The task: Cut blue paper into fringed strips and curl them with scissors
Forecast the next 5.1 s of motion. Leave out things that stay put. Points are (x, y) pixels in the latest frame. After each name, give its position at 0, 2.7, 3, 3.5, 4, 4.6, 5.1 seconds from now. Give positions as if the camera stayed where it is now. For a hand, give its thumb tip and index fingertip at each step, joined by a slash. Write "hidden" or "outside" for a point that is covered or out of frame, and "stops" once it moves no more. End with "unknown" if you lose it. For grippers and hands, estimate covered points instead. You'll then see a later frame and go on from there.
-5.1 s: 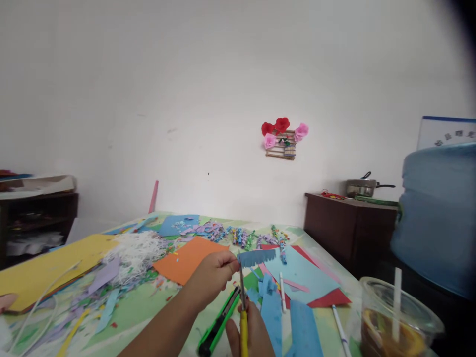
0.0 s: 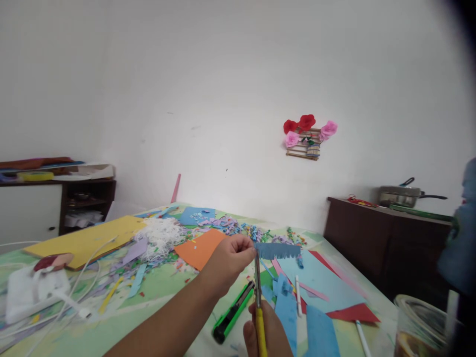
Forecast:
scissors with red and yellow handles: hidden hidden (313, 289) (323, 298) (300, 313) (292, 330) (287, 329)
fringed blue paper strip: (278, 251) (245, 233) (268, 289) (290, 289) (264, 298) (265, 266) (261, 269)
left hand: (256, 252)/(251, 257) (235, 239)/(232, 242) (260, 273)/(260, 274) (274, 283)/(288, 273) (279, 292)/(277, 293) (264, 263)/(267, 266) (267, 269)/(267, 277)

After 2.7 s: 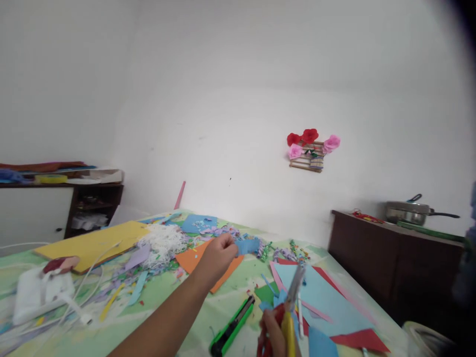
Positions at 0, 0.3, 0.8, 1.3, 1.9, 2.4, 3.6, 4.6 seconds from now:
scissors with red and yellow handles: hidden (315, 308) (324, 319) (301, 335) (293, 353) (288, 351) (286, 356) (289, 351)
fringed blue paper strip: (247, 246) (269, 306) (291, 307) (264, 315) (266, 281) (262, 283) (269, 289) (265, 292)
left hand: (236, 251)/(233, 254) (261, 288)/(260, 289) (274, 300)/(289, 290) (280, 310)/(278, 310) (265, 278)/(268, 281) (267, 285)/(268, 292) (268, 297)/(273, 308) (268, 300)/(267, 306)

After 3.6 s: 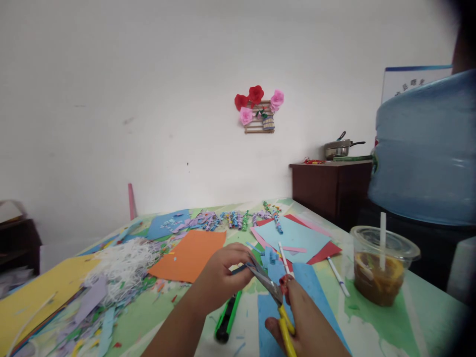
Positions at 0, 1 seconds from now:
right hand: (271, 320)/(277, 286) (275, 316)/(280, 298)

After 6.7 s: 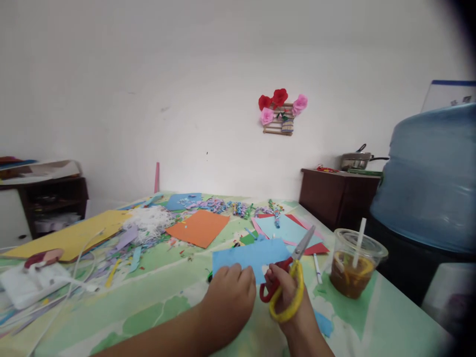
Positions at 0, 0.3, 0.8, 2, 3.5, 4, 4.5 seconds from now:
scissors with red and yellow handles: hidden (316, 267) (301, 288) (282, 229) hidden hidden (246, 252)
notched blue paper sheet: (250, 260) (247, 243) (216, 219) (246, 245) (255, 190) (263, 199) (264, 201)
left hand: (243, 284)/(252, 281) (229, 254)/(234, 248) (207, 233)/(208, 228) (221, 242)/(225, 244) (237, 209)/(228, 219) (243, 216)/(237, 226) (243, 216)/(237, 227)

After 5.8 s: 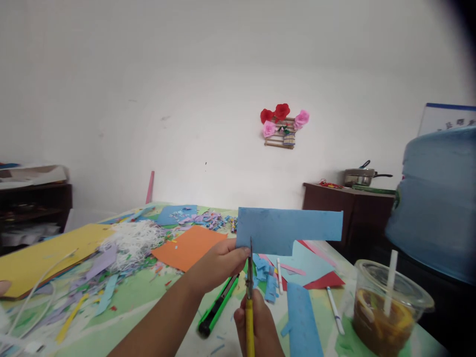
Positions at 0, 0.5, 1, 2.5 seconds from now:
scissors with red and yellow handles: (249, 296) (275, 279) (293, 267) (244, 300)
notched blue paper sheet: (281, 228) (236, 219) (248, 271) (244, 216)
left hand: (248, 250)/(237, 265) (214, 222)/(204, 234) (230, 248)/(223, 246) (233, 225)/(227, 230)
right hand: (237, 303)/(237, 305) (256, 284)/(255, 278) (276, 266)/(273, 262) (237, 312)/(230, 322)

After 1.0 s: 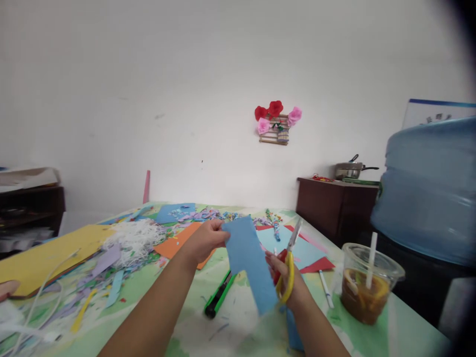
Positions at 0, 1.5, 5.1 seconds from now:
scissors with red and yellow handles: (288, 253) (245, 281) (257, 279)
notched blue paper sheet: (248, 258) (243, 208) (263, 237)
left hand: (230, 237)/(225, 235) (233, 216)/(228, 221) (254, 235)/(255, 245)
right hand: (273, 252)/(270, 249) (239, 290)/(233, 301) (242, 288)/(244, 280)

